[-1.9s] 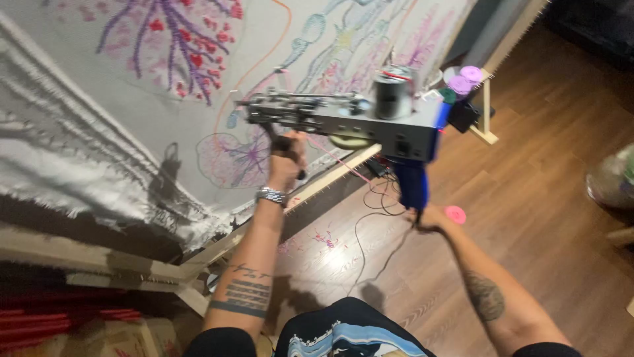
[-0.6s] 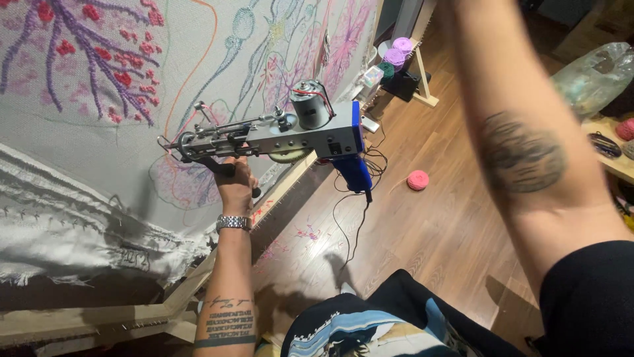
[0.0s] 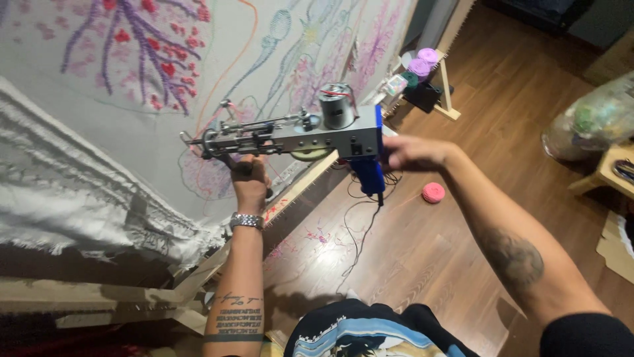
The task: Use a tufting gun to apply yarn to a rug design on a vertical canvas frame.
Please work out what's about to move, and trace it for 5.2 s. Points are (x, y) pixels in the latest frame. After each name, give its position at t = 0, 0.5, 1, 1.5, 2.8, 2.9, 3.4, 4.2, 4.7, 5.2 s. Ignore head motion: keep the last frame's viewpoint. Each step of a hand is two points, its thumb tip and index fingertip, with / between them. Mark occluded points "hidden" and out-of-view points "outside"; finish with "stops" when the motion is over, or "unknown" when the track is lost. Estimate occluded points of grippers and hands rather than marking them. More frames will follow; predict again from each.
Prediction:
silver and blue tufting gun: (315, 137) (345, 133) (338, 140) (326, 144) (314, 145) (313, 146) (308, 143) (300, 147) (296, 147) (290, 144)
pink yarn strand: hidden (292, 171) (290, 194) (283, 200) (271, 202) (271, 202) (263, 203) (254, 198) (260, 194) (253, 193)
left hand: (260, 158)/(264, 161) (287, 152)/(262, 166) (276, 161)/(266, 148) (278, 164)/(272, 156) (264, 166)/(261, 157) (262, 166)/(260, 157) (257, 165)/(254, 159) (245, 161)/(239, 152) (244, 151)/(241, 142) (240, 147)/(238, 140)
right hand: (385, 162)/(358, 149) (366, 157)/(368, 159) (363, 166)/(364, 168) (351, 173)/(352, 172) (342, 170)/(345, 172) (341, 170)/(344, 173) (335, 172)/(336, 172) (320, 181)/(327, 189) (300, 193)/(311, 199) (292, 189)/(304, 197)

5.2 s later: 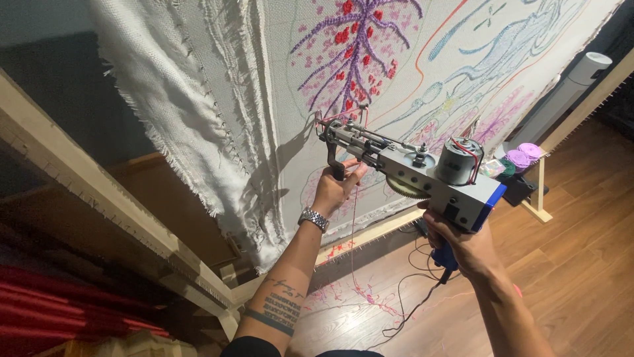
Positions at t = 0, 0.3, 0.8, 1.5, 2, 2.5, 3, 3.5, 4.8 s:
silver and blue tufting gun: (418, 180) (414, 177) (381, 179) (387, 176) (372, 185) (377, 178) (406, 181) (443, 189) (432, 193)
pink yarn strand: (355, 210) (356, 209) (351, 214) (343, 204) (346, 220) (349, 215) (358, 206) (370, 215) (359, 226)
left hand: (362, 169)/(357, 164) (360, 168)/(355, 161) (344, 160)/(346, 160) (341, 162)/(333, 166) (331, 162)/(328, 164) (334, 155)/(332, 159) (360, 163)/(359, 158) (376, 177)/(380, 172) (369, 182)/(373, 181)
right hand: (424, 216)/(431, 226) (421, 211)/(432, 228) (389, 215)/(402, 204) (392, 227)/(384, 208) (384, 232)/(386, 222) (380, 214)/(388, 225) (420, 230)/(423, 216) (458, 247)/(454, 224) (451, 251)/(440, 227)

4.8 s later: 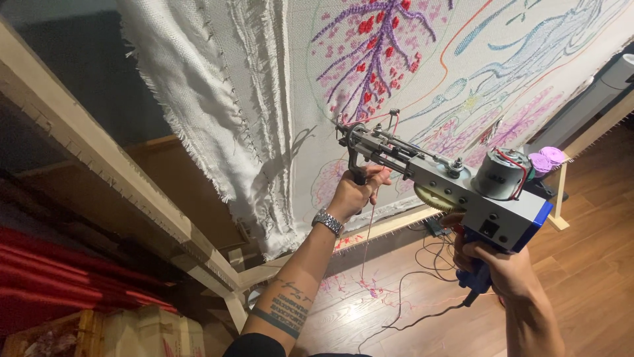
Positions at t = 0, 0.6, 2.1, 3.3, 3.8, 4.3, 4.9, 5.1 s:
silver and blue tufting gun: (451, 190) (444, 185) (407, 164) (467, 178) (442, 178) (426, 170) (406, 163) (406, 159)
pink yarn strand: (371, 218) (366, 217) (352, 197) (394, 210) (381, 211) (376, 206) (359, 196) (359, 192)
left hand: (385, 175)/(389, 174) (383, 171)/(381, 170) (361, 147)/(356, 143) (401, 171)/(400, 169) (388, 174)/(388, 173) (379, 161)/(373, 155) (366, 150)/(362, 143) (367, 147)/(367, 142)
right hand: (465, 251)/(456, 226) (459, 246)/(448, 220) (415, 221)/(407, 196) (481, 246)/(474, 222) (459, 239)/(445, 213) (438, 228)/(435, 217) (413, 211)/(415, 212) (417, 216)/(413, 194)

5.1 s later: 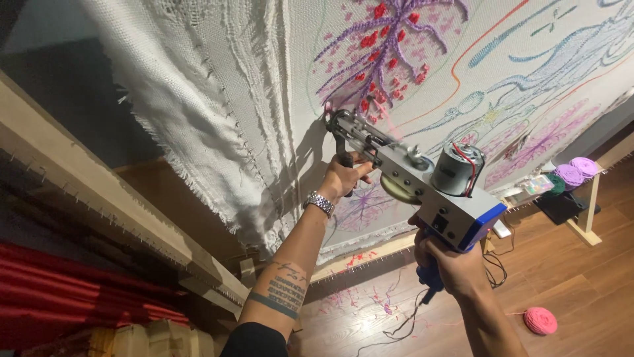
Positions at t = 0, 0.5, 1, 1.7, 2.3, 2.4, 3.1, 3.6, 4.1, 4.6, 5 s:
silver and blue tufting gun: (414, 182) (429, 185) (476, 210) (490, 216) (456, 209) (456, 211) (456, 205) (448, 200) (437, 192) (412, 185) (414, 183)
pink yarn strand: (365, 213) (369, 217) (391, 234) (400, 245) (376, 238) (374, 239) (378, 238) (377, 236) (374, 223) (362, 217) (361, 214)
left hand: (374, 167)/(374, 161) (383, 171)/(380, 165) (403, 185)/(409, 182) (326, 132)/(327, 124) (348, 193)/(350, 183) (362, 197)/(370, 183) (394, 206)/(393, 206) (398, 203)/(393, 198) (394, 187)/(386, 179) (374, 171)/(368, 162) (373, 166)/(368, 161)
right hand: (424, 247)/(419, 222) (443, 254)/(435, 224) (488, 286)/(471, 251) (501, 292)/(488, 249) (476, 285)/(458, 243) (476, 284)/(456, 244) (479, 285)/(460, 243) (473, 278)/(453, 241) (446, 265)/(444, 250) (420, 252)/(420, 249) (424, 247)/(421, 226)

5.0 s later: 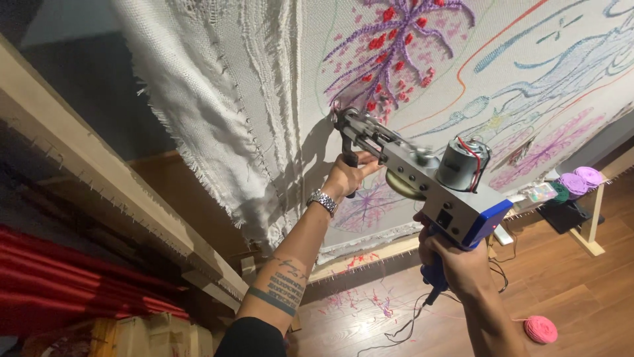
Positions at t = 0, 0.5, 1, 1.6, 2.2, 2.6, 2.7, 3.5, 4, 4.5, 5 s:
silver and blue tufting gun: (418, 180) (455, 192) (480, 202) (456, 194) (426, 184) (416, 179) (420, 179) (447, 187) (488, 206) (460, 203) (445, 191)
pink yarn strand: (365, 210) (391, 221) (396, 227) (382, 231) (379, 220) (367, 214) (369, 214) (388, 226) (400, 230) (386, 234) (393, 227)
left hand: (378, 163)/(373, 159) (394, 181)/(393, 176) (408, 187)/(407, 185) (399, 195)/(396, 193) (391, 176)/(385, 169) (380, 168)/(374, 160) (383, 167)/(373, 157) (394, 179)/(394, 174) (413, 187)/(412, 186) (398, 202)/(396, 205) (398, 192)/(394, 190)
right hand: (427, 242)/(424, 222) (474, 266)/(461, 227) (498, 278)/(477, 241) (479, 267)/(457, 231) (434, 249)/(435, 241) (427, 244)/(425, 238) (429, 240)/(428, 241) (465, 262)/(453, 228) (507, 287)/(482, 238) (482, 278)/(466, 243) (466, 267)/(449, 230)

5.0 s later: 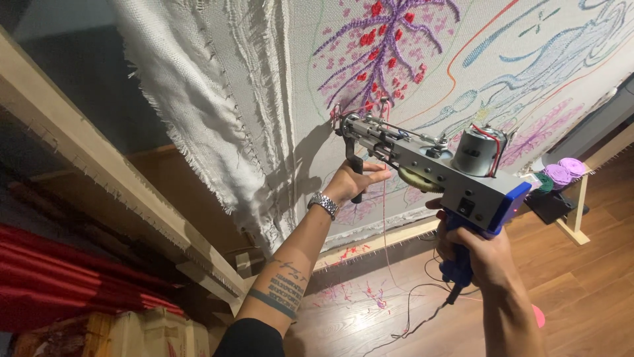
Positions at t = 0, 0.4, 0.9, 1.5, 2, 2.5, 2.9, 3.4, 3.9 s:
silver and blue tufting gun: (432, 173) (437, 180) (442, 180) (413, 169) (411, 165) (418, 167) (459, 184) (477, 188) (453, 184)
pink yarn strand: (384, 210) (383, 213) (386, 214) (380, 208) (381, 202) (389, 201) (399, 212) (402, 215) (395, 217)
left hand: (389, 176)/(385, 175) (390, 174)/(390, 168) (393, 176)/(389, 170) (375, 162)/(372, 155) (373, 151)/(370, 150) (379, 156)/(377, 151) (397, 171)/(400, 177) (407, 177)/(403, 177) (398, 182)/(395, 180)
right hand: (452, 241)/(436, 208) (454, 245)/(446, 215) (460, 244)/(446, 218) (416, 227)/(419, 227) (422, 222)/(416, 197) (432, 228)/(430, 203) (480, 251)/(463, 219) (494, 260)/(476, 222) (475, 250)/(452, 215)

